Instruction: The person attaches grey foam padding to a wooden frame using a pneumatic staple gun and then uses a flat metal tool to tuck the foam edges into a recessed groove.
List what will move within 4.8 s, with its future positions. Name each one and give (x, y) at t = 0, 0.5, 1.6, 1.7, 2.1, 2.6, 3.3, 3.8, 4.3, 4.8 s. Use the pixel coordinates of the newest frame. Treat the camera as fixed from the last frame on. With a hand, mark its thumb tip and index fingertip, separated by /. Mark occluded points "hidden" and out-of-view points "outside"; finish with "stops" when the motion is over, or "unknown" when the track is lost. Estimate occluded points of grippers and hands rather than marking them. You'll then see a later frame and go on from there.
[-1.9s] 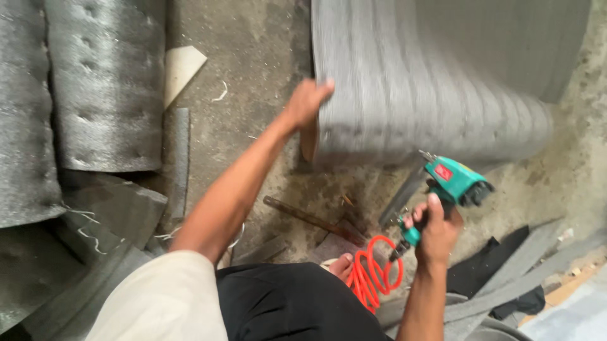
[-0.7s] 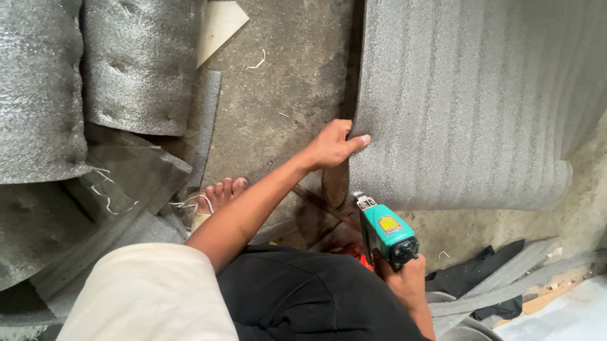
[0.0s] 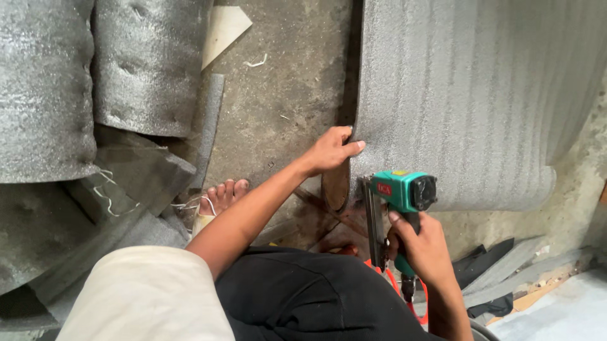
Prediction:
teal pneumatic staple gun: (398, 199) (394, 178) (386, 222) (383, 224) (401, 229) (518, 236) (439, 236) (391, 229) (496, 238) (558, 186)
orange coiled air hose: (396, 286) (389, 274) (414, 285) (418, 283) (408, 296) (429, 284) (399, 282) (393, 278) (425, 281) (428, 277)
grey foam sheet: (463, 104) (462, 103) (446, 107) (446, 107) (439, 108) (433, 104) (426, 118) (423, 117) (436, 106) (466, 98)
foam-wrapped wooden frame: (441, 180) (443, 178) (426, 187) (426, 187) (437, 187) (431, 182) (440, 181) (438, 181) (433, 182) (423, 182)
left hand: (364, 145)/(358, 149) (360, 143)/(366, 142) (466, 227)/(477, 222) (463, 226)/(479, 221) (507, 179)/(529, 173) (502, 178)/(523, 173) (488, 175)/(512, 168) (487, 177)/(509, 165) (501, 168)/(522, 159) (483, 164)/(508, 140)
right hand: (392, 214)/(392, 228) (387, 191)/(388, 209) (378, 253)/(391, 239) (377, 253)/(394, 230) (403, 253)/(397, 242) (510, 237)/(494, 231) (425, 239)/(417, 245) (378, 248)/(383, 245) (490, 250)/(473, 248) (552, 189)/(535, 201)

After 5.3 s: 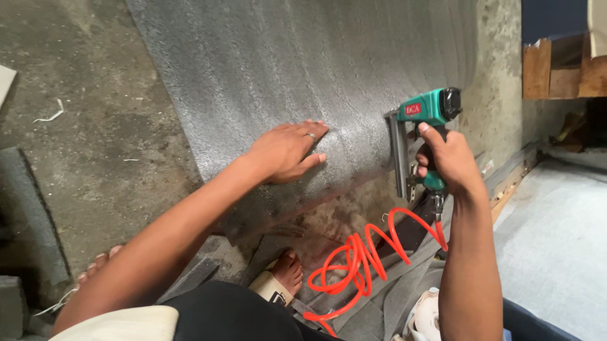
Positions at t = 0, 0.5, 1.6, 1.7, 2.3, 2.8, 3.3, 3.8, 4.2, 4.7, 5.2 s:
teal pneumatic staple gun: (423, 117) (400, 124) (337, 145) (332, 146) (299, 161) (268, 173) (360, 250) (340, 261) (329, 261) stops
orange coiled air hose: (360, 258) (352, 264) (338, 272) (335, 271) (324, 277) (307, 282) (344, 300) (344, 316) hidden hidden hidden
grey foam sheet: (303, 71) (291, 76) (283, 73) (281, 78) (288, 77) (288, 81) (310, 88) (324, 116) (303, 105) (262, 73) (197, 40)
foam-wrapped wooden frame: (318, 170) (304, 178) (300, 177) (297, 178) (303, 175) (305, 170) (323, 167) (337, 154) (306, 156) (277, 153) (244, 163)
long flat metal blade: hidden hidden hidden hidden hidden hidden hidden (259, 228) (252, 231) (298, 184) outside
left hand: (322, 156)/(323, 126) (321, 160)/(320, 129) (265, 189)/(251, 151) (262, 188)/(248, 152) (242, 195)/(230, 144) (242, 196)/(221, 138) (247, 177)/(223, 164) (225, 143)/(226, 167) (178, 136)/(179, 161) (122, 134)/(130, 151) (126, 145)/(115, 157)
right hand: (420, 126)/(414, 140) (397, 133)/(395, 150) (338, 155)/(344, 173) (330, 157)/(336, 175) (298, 172)/(309, 191) (268, 185)/(277, 200) (364, 264)/(369, 262) (335, 260)/(344, 250) (256, 241)/(250, 229) (298, 189)/(291, 194) (35, 211)/(8, 200)

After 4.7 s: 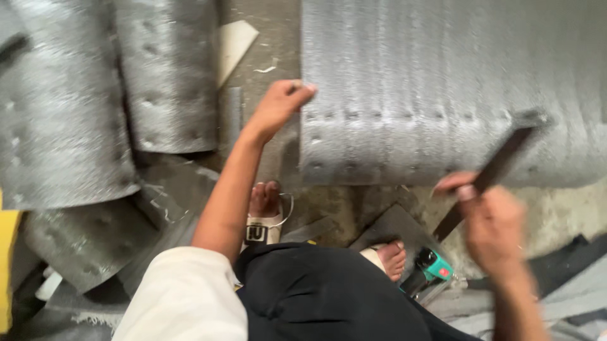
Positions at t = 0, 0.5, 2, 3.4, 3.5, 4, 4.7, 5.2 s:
grey foam sheet: (446, 66) (395, 25) (422, 50) (464, 60) (473, 51) (470, 54) (481, 44) (500, 47)
foam-wrapped wooden frame: (427, 147) (402, 144) (412, 152) (417, 148) (414, 149) (393, 158) (382, 151) (375, 158)
long flat metal blade: (488, 178) (290, 120) (270, 104) (383, 78) (399, 82) (452, 106) (491, 109) (538, 127)
left hand: (313, 87)/(309, 104) (310, 97)/(294, 105) (317, 93)/(306, 97) (314, 87)/(306, 98) (315, 87)/(307, 97) (311, 90)/(301, 99) (301, 90)/(295, 99) (297, 92)/(292, 102)
right hand: (457, 187)/(442, 189) (295, 121)/(286, 107) (303, 110)/(314, 112) (407, 94)/(416, 101) (413, 96)/(425, 102) (446, 119)/(453, 120) (479, 120)/(479, 123) (506, 129)/(507, 129)

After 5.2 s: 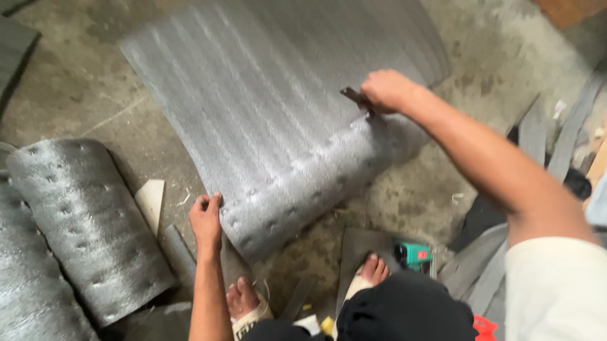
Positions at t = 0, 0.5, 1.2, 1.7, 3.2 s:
grey foam sheet: (285, 85) (295, 79) stops
foam-wrapped wooden frame: (308, 189) (319, 184) (320, 172) (319, 156) (307, 144)
long flat metal blade: (360, 100) (381, 72) (432, 75) (424, 94) (443, 122)
left hand: (216, 195)/(219, 202) (237, 183)/(214, 169) (322, 210)/(318, 163) (311, 183)/(303, 135) (310, 193)/(303, 143)
right hand: (361, 107)/(364, 106) (377, 83)/(383, 85) (413, 86)/(414, 94) (415, 95)/(410, 97) (428, 117)/(423, 116)

